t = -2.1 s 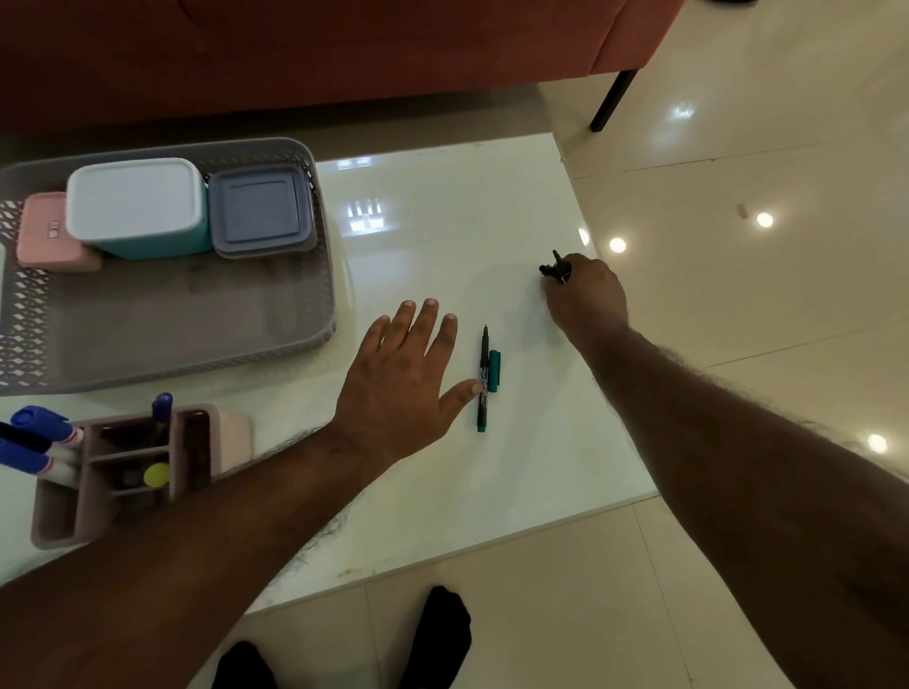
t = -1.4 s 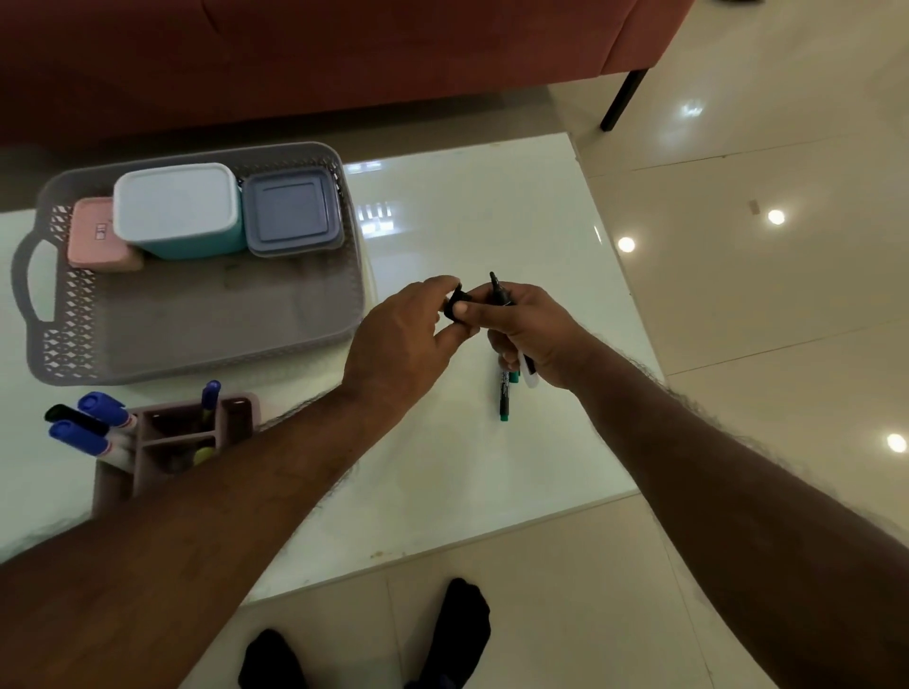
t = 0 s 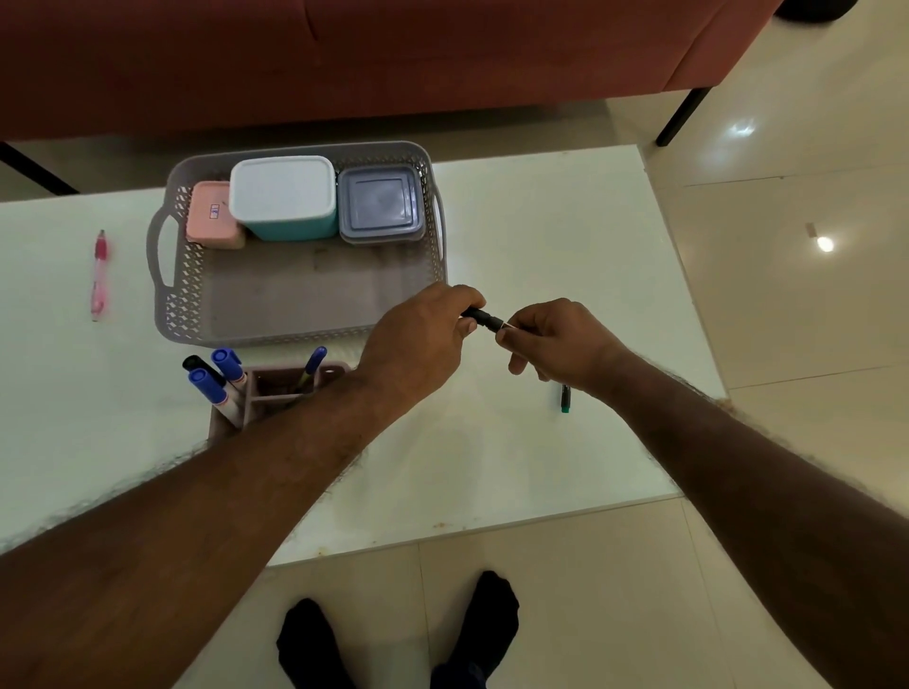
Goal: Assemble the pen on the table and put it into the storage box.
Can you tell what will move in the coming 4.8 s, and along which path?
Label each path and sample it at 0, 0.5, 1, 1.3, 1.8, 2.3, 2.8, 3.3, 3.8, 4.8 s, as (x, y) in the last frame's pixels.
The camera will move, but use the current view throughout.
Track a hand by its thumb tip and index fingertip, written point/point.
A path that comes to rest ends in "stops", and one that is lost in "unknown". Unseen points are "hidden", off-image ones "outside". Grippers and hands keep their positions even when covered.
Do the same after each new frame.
black and white marker: (506, 330) (510, 334) (506, 333) (495, 329) (407, 338) (174, 390) (196, 426) (224, 429) stops
black marker cap: (476, 314) (473, 316) (477, 308) (474, 287) (386, 244) (129, 316) (160, 392) (203, 405) stops
left hand: (473, 317)/(479, 301) (461, 309)/(468, 297) (464, 299)/(472, 282) (465, 277)/(469, 251) (395, 265)/(388, 236) (146, 349)/(136, 312) (176, 411)/(171, 382) (216, 420)/(208, 409) (92, 341)/(84, 346) (71, 306)/(61, 302)
right hand: (506, 329)/(507, 350) (493, 329)/(512, 359) (494, 320)/(486, 343) (488, 306)/(474, 329) (398, 304)/(383, 306) (209, 388)/(217, 375) (248, 432)/(246, 433) (248, 426)/(241, 432) (250, 427)/(243, 430) (232, 370)/(218, 374)

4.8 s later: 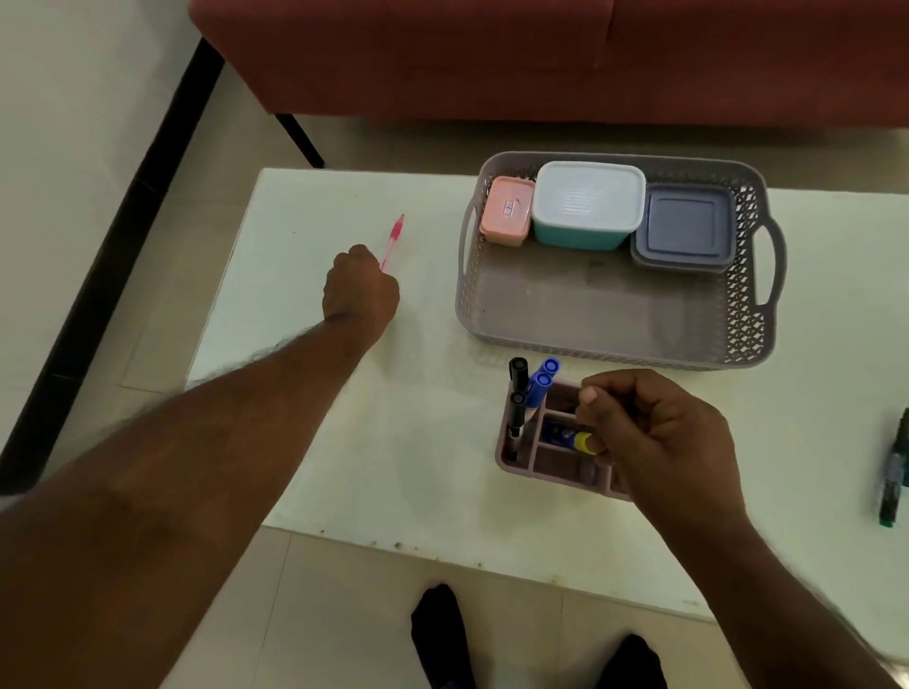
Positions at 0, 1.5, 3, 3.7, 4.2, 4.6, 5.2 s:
pink pen: (389, 247) (614, 384) hidden (614, 403) stops
dark pen with green end: (896, 467) (896, 467) (896, 467) (896, 468) (847, 385) (726, 388) (664, 421)
green pen cap: outside outside outside (902, 450) (845, 380) (846, 352) (778, 326)
left hand: (376, 276)/(366, 271) (600, 345)/(578, 315) (759, 431)/(718, 315) (896, 531)/(853, 435) (864, 446)/(813, 379) (730, 429)/(714, 399) (654, 455)/(648, 408)
right hand: (592, 393)/(585, 397) (609, 381)/(622, 358) (908, 464)/outside (898, 461)/(893, 465) (841, 403)/(823, 387) (838, 367)/(825, 348) (787, 325)/(785, 297)

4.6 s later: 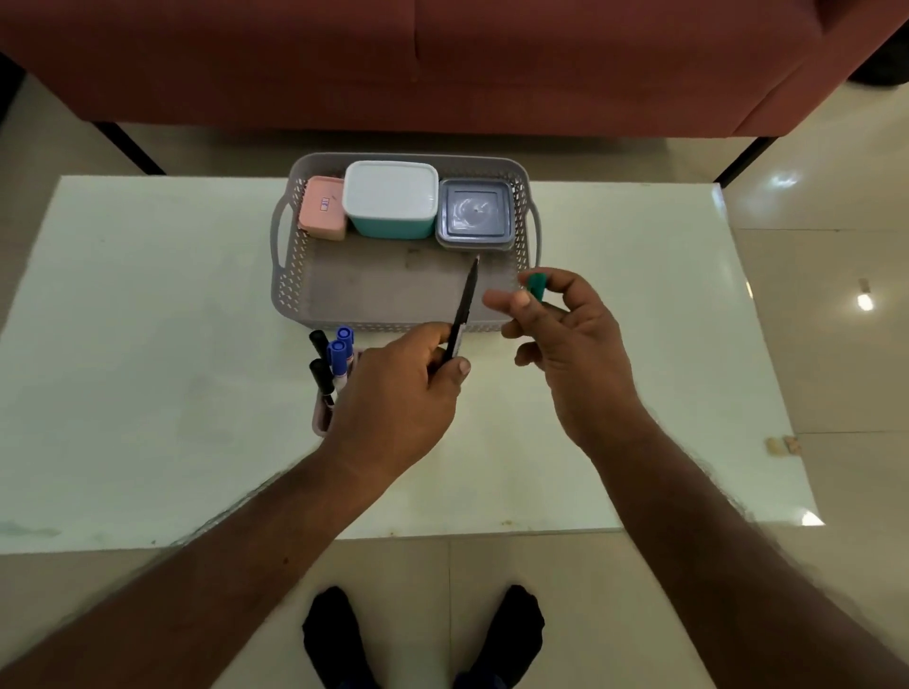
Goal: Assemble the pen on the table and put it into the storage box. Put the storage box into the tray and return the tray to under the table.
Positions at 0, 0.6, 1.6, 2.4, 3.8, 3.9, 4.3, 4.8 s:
black and white marker: (328, 398) (328, 398) (328, 398) (328, 398) (328, 398) (328, 398) (302, 356) (341, 243)
black marker cap: (321, 374) (321, 374) (321, 374) (321, 374) (321, 374) (321, 374) (297, 320) (340, 217)
pink pen: (404, 358) (404, 358) (404, 358) (404, 358) (404, 358) (404, 358) (402, 308) (423, 211)
dark pen with green end: (457, 324) (428, 361) (419, 359) (387, 341) (385, 363) (385, 363) (375, 312) (406, 217)
green pen cap: (537, 287) (487, 273) (438, 302) (410, 303) (411, 345) (411, 345) (409, 287) (426, 194)
pink compartment storage box: (341, 398) (341, 398) (341, 398) (341, 398) (371, 398) (372, 398) (357, 357) (390, 257)
left hand: (464, 356)/(460, 337) (420, 390)/(420, 354) (425, 369)/(426, 350) (330, 337)/(303, 286) (340, 403)/(327, 372) (324, 404)/(323, 372) (292, 366)/(293, 324) (331, 253)/(332, 245)
right hand: (518, 295)/(520, 285) (479, 267)/(488, 249) (440, 281)/(436, 270) (408, 289)/(415, 270) (425, 403)/(440, 377) (425, 403)/(439, 378) (428, 355)/(433, 332) (441, 265)/(436, 260)

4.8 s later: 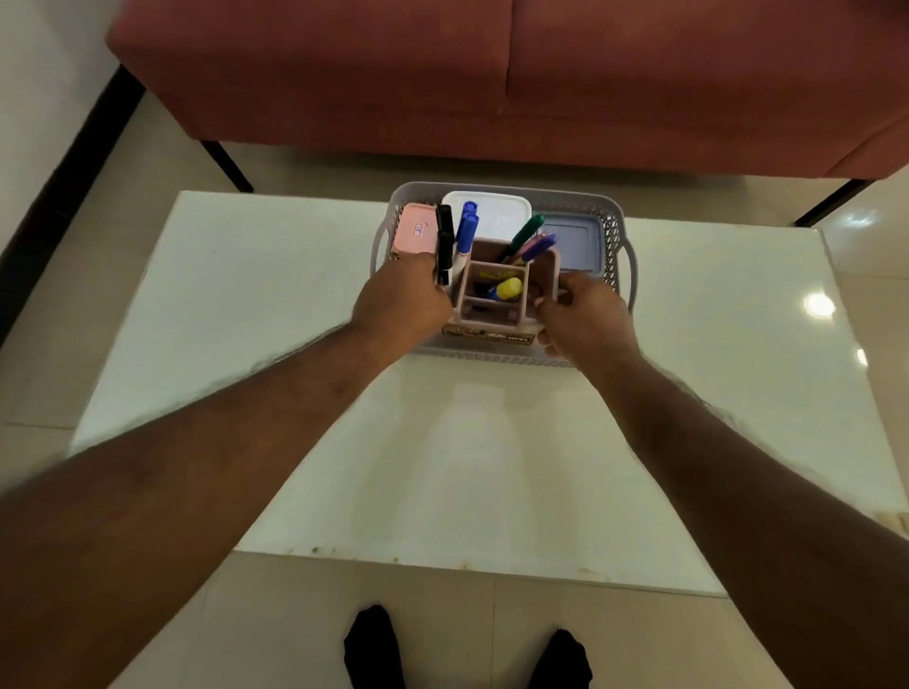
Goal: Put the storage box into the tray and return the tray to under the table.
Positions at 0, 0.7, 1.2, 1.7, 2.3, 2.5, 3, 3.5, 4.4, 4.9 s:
black and white marker: (443, 273) (449, 283) (449, 283) (429, 301) (293, 459) (256, 522) outside outside (280, 513) (290, 493)
black marker cap: (445, 249) (450, 260) (450, 260) (430, 275) (283, 429) (244, 489) outside outside (277, 501) hidden
pink pen: (525, 247) (522, 261) (522, 261) (508, 275) (399, 410) (367, 465) outside outside hidden hidden
dark pen with green end: (508, 251) (505, 264) (505, 264) (489, 277) (376, 414) (338, 466) outside outside hidden hidden
green pen cap: (528, 230) (523, 246) (523, 246) (510, 259) (396, 394) (363, 447) outside outside hidden hidden
pink compartment storage box: (494, 291) (493, 298) (493, 298) (477, 312) (359, 459) (326, 518) outside outside (312, 521) (319, 503)
gray plastic tray with handles: (504, 273) (504, 273) (501, 274) (488, 284) (385, 414) (357, 455) outside outside (326, 505) (333, 490)
left hand: (435, 283)/(434, 274) (402, 275)/(403, 270) (388, 316)/(387, 322) (362, 336)/(368, 332) (206, 496)/(224, 477) (166, 554)/(186, 533) outside outside (246, 544)/(245, 526) (256, 527)/(256, 502)
right hand: (542, 302)/(535, 296) (592, 290)/(595, 286) (598, 331)/(602, 338) (603, 351)/(591, 349) (539, 490)/(519, 499) (513, 538)/(497, 539) outside outside (391, 549)/(402, 527) (396, 526)/(407, 513)

